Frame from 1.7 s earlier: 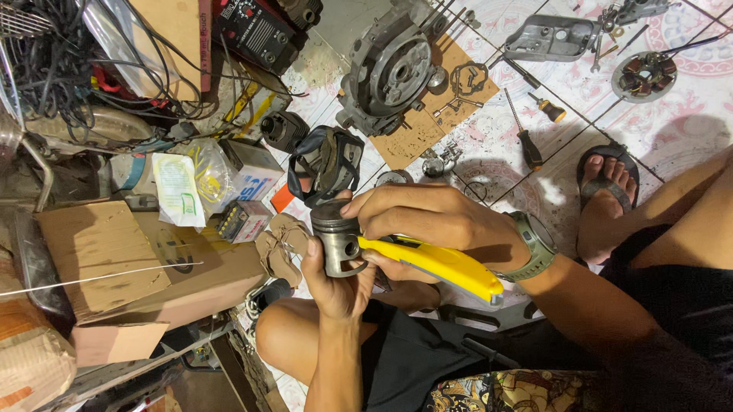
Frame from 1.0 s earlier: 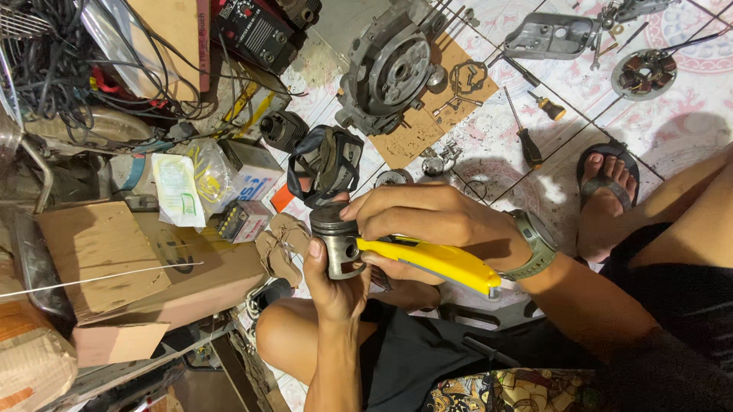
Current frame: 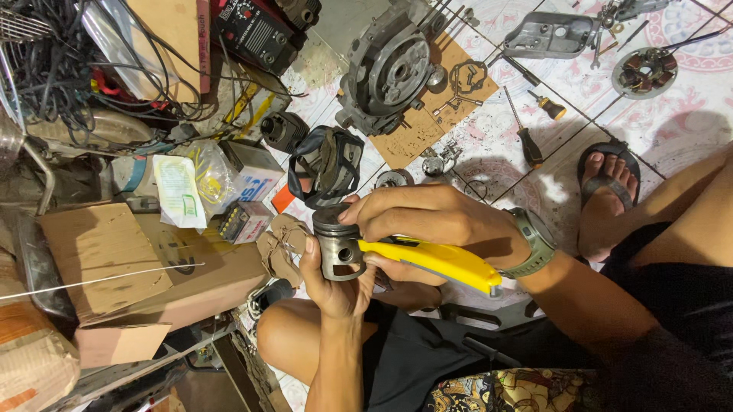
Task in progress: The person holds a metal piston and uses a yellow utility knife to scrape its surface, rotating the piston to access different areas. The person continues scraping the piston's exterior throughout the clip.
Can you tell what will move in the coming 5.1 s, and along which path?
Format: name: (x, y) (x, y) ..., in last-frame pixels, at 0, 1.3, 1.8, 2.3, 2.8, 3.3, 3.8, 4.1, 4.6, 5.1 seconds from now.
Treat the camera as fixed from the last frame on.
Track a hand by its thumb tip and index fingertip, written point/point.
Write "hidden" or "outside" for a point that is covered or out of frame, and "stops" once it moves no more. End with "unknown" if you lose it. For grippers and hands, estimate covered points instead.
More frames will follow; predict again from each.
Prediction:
yellow utility knife: (436, 259) (440, 252) (438, 256) (440, 260) (439, 244) (442, 239) (437, 246) (434, 250) (438, 251) (440, 251)
left hand: (309, 243)/(345, 206) (312, 239)/(345, 202) (317, 246)/(338, 204) (317, 244)/(338, 204) (326, 245)/(331, 202) (317, 247)/(334, 201) (316, 249)/(333, 205) (316, 249)/(332, 205) stops
right hand: (380, 270)/(369, 247) (375, 255)/(375, 244) (377, 266)/(373, 245) (378, 262)/(377, 248) (374, 254)/(365, 237) (376, 254)/(365, 235) (368, 256)/(361, 239) stops

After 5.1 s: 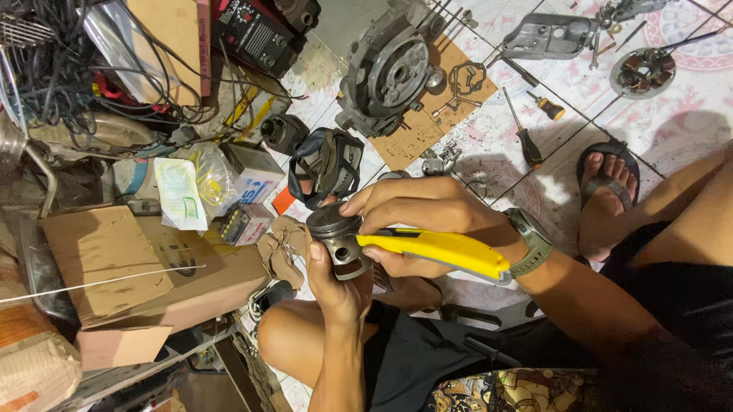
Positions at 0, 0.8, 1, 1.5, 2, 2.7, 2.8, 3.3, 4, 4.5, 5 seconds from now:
left hand: (314, 252)/(328, 207) (310, 251)/(335, 206) (309, 249)/(338, 207) (309, 248)/(341, 206) (310, 242)/(345, 209) (309, 248)/(340, 204) (318, 256)/(336, 206) (354, 259)/(332, 220) (366, 256)/(313, 223) stops

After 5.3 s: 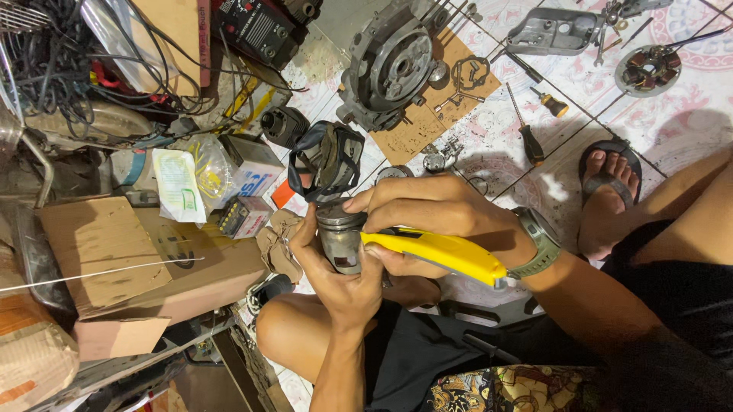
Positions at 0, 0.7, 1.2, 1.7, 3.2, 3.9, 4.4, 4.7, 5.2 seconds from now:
yellow utility knife: (440, 250) (442, 254) (440, 254) (441, 253) (431, 251) (441, 244) (446, 244) (454, 237) (452, 239)
left hand: (367, 251)/(312, 220) (367, 250)/(312, 220) (367, 253)/(310, 220) (373, 247)/(312, 217) (368, 250)/(307, 216) (364, 249)/(310, 213) (363, 248)/(309, 213) (355, 254)/(318, 211) (350, 256)/(326, 204)

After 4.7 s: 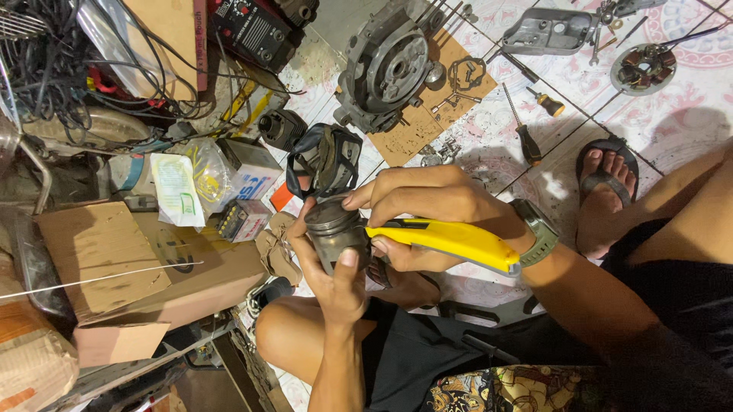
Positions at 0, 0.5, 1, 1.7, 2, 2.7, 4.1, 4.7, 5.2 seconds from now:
yellow utility knife: (450, 239) (448, 241) (443, 247) (451, 249) (454, 248) (448, 248) (440, 250) (452, 246) (446, 254)
left hand: (352, 257)/(315, 214) (347, 259)/(323, 207) (347, 260)/(320, 205) (357, 259)/(316, 220) (368, 257)/(319, 216) (375, 256)/(310, 220) (370, 252)/(312, 222) (375, 254)/(319, 221) (376, 253)/(318, 222)
right hand: (376, 248)/(374, 236) (376, 252)/(372, 236) (375, 256)/(370, 240) (378, 261)/(370, 245) (379, 263)/(375, 246) (377, 261)/(372, 245) (372, 256)/(369, 243) (381, 255)/(378, 244) (376, 259)/(373, 246)

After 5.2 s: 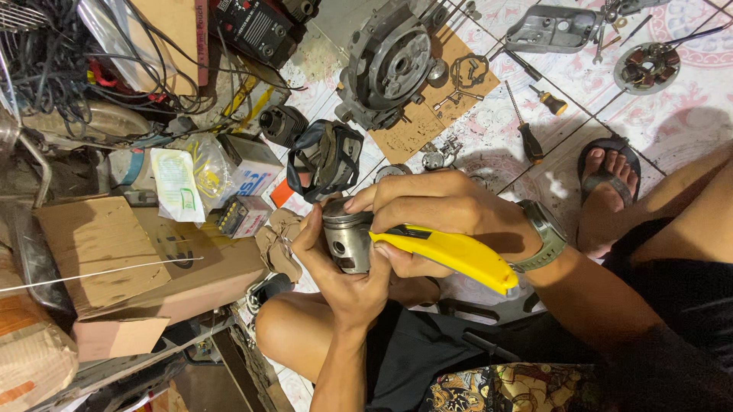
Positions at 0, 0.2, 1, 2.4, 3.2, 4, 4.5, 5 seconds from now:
yellow utility knife: (449, 251) (448, 254) (446, 255) (432, 257) (433, 256) (449, 231) (444, 244) (442, 249)

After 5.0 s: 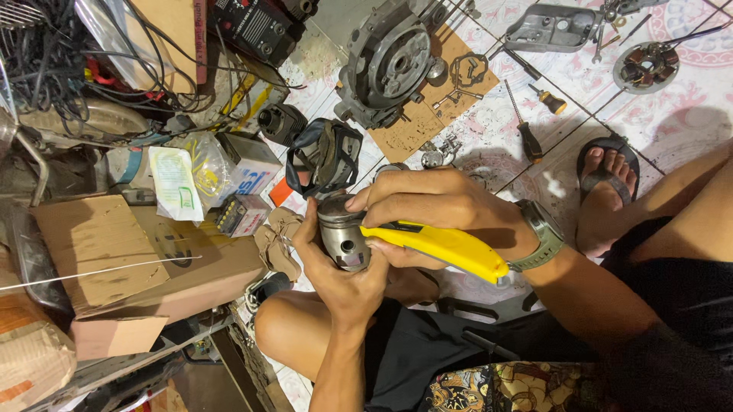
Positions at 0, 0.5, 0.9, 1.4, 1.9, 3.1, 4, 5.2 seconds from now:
yellow utility knife: (442, 246) (438, 249) (439, 241) (440, 240) (439, 241) (435, 255) (439, 261) (436, 253)
left hand: (377, 244)/(311, 212) (379, 244)/(307, 215) (366, 245)/(310, 211) (370, 242)/(311, 214) (372, 244)/(311, 216) (372, 242)/(302, 227) (373, 234)/(306, 211) (373, 229)/(310, 215)

